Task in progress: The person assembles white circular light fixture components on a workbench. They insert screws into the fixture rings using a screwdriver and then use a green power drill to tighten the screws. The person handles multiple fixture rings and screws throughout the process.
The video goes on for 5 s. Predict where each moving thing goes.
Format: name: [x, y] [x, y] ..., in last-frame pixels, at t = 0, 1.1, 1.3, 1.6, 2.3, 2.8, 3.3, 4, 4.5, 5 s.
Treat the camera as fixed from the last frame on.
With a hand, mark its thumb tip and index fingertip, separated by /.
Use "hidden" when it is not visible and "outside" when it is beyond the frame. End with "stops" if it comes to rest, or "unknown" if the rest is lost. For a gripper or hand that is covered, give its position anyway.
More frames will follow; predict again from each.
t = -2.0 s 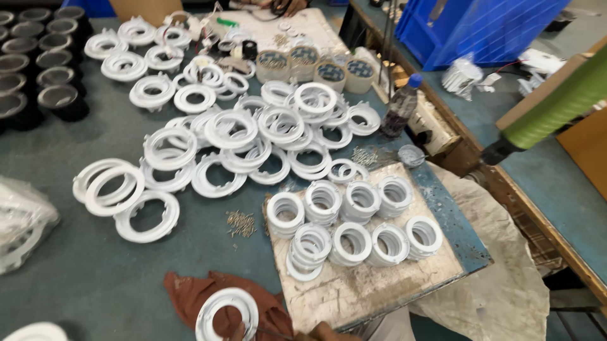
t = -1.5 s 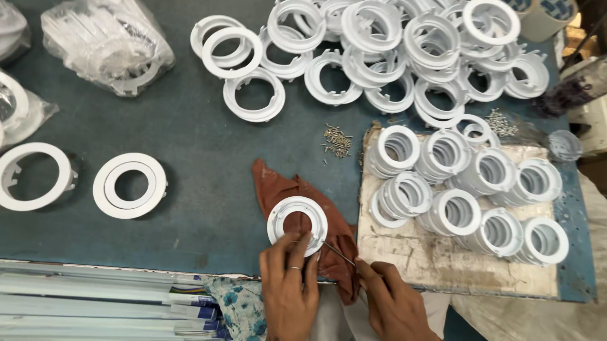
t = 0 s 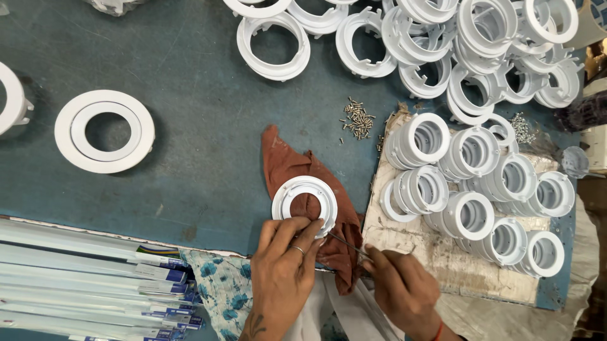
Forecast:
white circular light fixture ring: [304, 207] [304, 213] [304, 215] [304, 215] [304, 216] [306, 214] [326, 229] [329, 227] stops
red-handled screwdriver: [365, 255] [371, 266] [372, 266] [377, 273] [384, 277] [375, 272] [384, 299] [384, 301] [375, 300] [371, 290]
left hand: [318, 241]/[320, 219] [315, 246]/[319, 226] [316, 246]/[320, 227] [317, 246]/[320, 227] [317, 247]/[320, 229] [317, 246]/[322, 228] [334, 264]/[341, 243] [337, 262]/[343, 241] stops
right hand: [368, 258]/[371, 245] [372, 257]/[366, 240] [369, 261]/[365, 243] [369, 263]/[373, 254] [370, 265]/[378, 246] [366, 263]/[371, 252] [366, 297]/[372, 283] [375, 289]/[363, 292] [353, 291]/[358, 283] [364, 278]/[359, 297]

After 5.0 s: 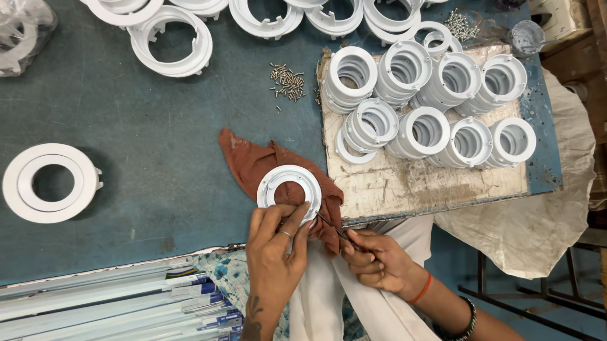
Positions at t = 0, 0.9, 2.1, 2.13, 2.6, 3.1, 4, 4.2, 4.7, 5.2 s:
white circular light fixture ring: [289, 195] [288, 197] [153, 146] [147, 147] [330, 179] [396, 196] [457, 212] [470, 202] [480, 194] [481, 194]
red-handled screwdriver: [347, 239] [367, 185] [327, 168] [325, 170] [350, 171] stops
left hand: [306, 225]/[306, 203] [305, 225]/[295, 202] [228, 139]/[250, 133] [228, 138]/[250, 132] [296, 185]/[319, 166] [357, 201]/[375, 190] [449, 249]/[434, 211] [459, 246]/[452, 208] [480, 205]/[482, 176] [466, 202]/[491, 173]
right hand: [353, 232]/[353, 251] [370, 210]/[366, 183] [299, 205]/[296, 194] [297, 205]/[294, 194] outside outside [480, 230]/[498, 209] [489, 214]/[502, 197] [491, 199]/[491, 181] [488, 197]/[492, 176]

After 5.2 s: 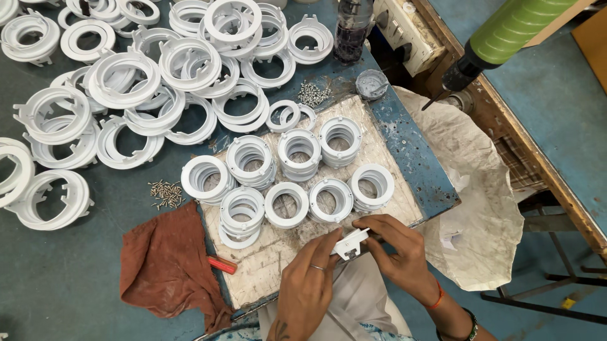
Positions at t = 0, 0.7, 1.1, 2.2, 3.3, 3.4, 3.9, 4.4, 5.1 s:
white circular light fixture ring: [349, 244] [355, 248] [346, 238] [360, 244] [360, 247] [361, 247] [360, 245] [358, 246] [319, 249]
green power drill: [503, 36] [503, 36] outside [563, 171] [554, 174] [548, 179] [531, 216] [553, 213] outside
left hand: [333, 259]/[337, 229] [337, 263]/[344, 242] [336, 248]/[338, 230] [342, 261]/[350, 233] [346, 262]/[351, 237] [344, 264]/[351, 238] [343, 267]/[350, 238] [341, 265]/[346, 237] [300, 265]/[291, 238]
right hand: [368, 239]/[359, 221] [492, 157]/[496, 120] outside outside/[487, 178] outside/[475, 189] outside/[472, 195] outside/[479, 212] outside/[467, 205] outside

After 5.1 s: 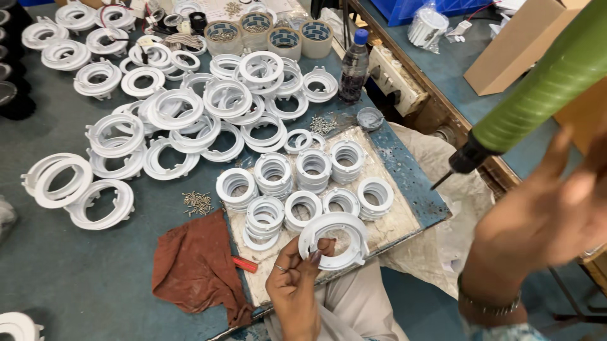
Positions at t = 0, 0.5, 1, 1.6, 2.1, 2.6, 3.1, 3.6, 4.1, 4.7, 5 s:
white circular light fixture ring: [334, 242] [334, 234] [330, 235] [349, 241] [348, 240] [349, 242] [352, 239] [353, 235] stops
green power drill: [541, 95] [541, 95] [541, 95] [541, 95] [541, 95] outside [526, 39] [492, 161] [461, 170] [458, 174] [453, 175]
left hand: [318, 254]/[310, 234] [330, 258]/[310, 232] [331, 259]/[305, 229] [343, 246]/[343, 232] [338, 245]/[342, 236] [335, 240]/[342, 236] [344, 233]/[344, 238] [343, 227]/[347, 229] stops
right hand: [550, 179]/[550, 135] [354, 251]/[355, 219] [348, 247]/[349, 214] [373, 238]/[355, 223] [365, 238]/[354, 223] outside [566, 52]/[498, 27] [592, 185]/[498, 149] [545, 195]/[471, 165] [545, 192]/[468, 162] [542, 205]/[461, 168]

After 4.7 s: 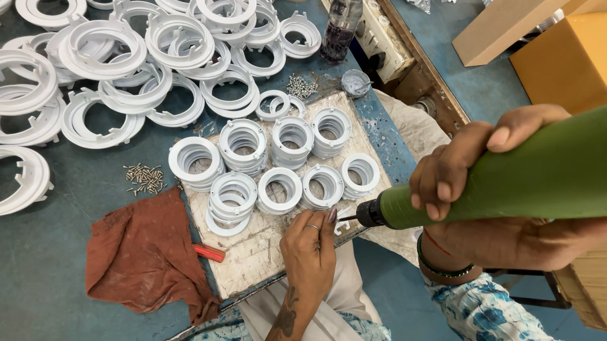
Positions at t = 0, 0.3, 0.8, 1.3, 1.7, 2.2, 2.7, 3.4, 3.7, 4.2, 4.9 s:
white circular light fixture ring: [338, 224] [338, 221] [339, 223] [311, 225] [283, 232] [271, 252] [260, 259] [234, 260] [225, 260] [236, 273] [234, 266]
green power drill: [512, 175] [503, 176] [495, 178] [586, 87] outside stops
left hand: [328, 215]/[330, 218] [329, 215]/[329, 219] [330, 218]/[331, 218] [283, 216]/[307, 220] [237, 238]/[260, 219] [247, 259]/[251, 231] [248, 281]/[233, 243] [215, 292]/[201, 259] [210, 291]/[193, 261] [213, 283]/[211, 259] [212, 283]/[204, 260]
right hand: outside/[498, 150] [604, 216]/[486, 157] [591, 232]/[474, 159] outside [495, 161]/[502, 146] [290, 240]/[284, 214] [283, 254]/[277, 226] [278, 244]/[261, 218] [260, 250]/[246, 223] [253, 252]/[236, 234] [252, 253]/[240, 232]

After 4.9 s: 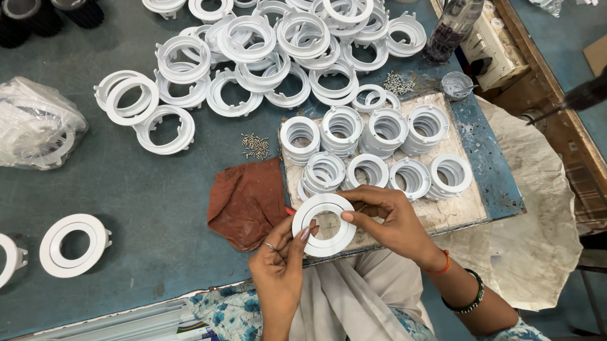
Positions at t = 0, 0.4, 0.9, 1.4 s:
white circular light fixture ring: [324, 224] [326, 227] [322, 237] [225, 204]
left hand: [304, 234]/[299, 215] [306, 236]/[301, 217] [289, 238]/[294, 223] [221, 232]/[199, 215]
right hand: [344, 216]/[334, 197] [344, 217]/[335, 199] [342, 217]/[330, 208] [314, 230]/[300, 222]

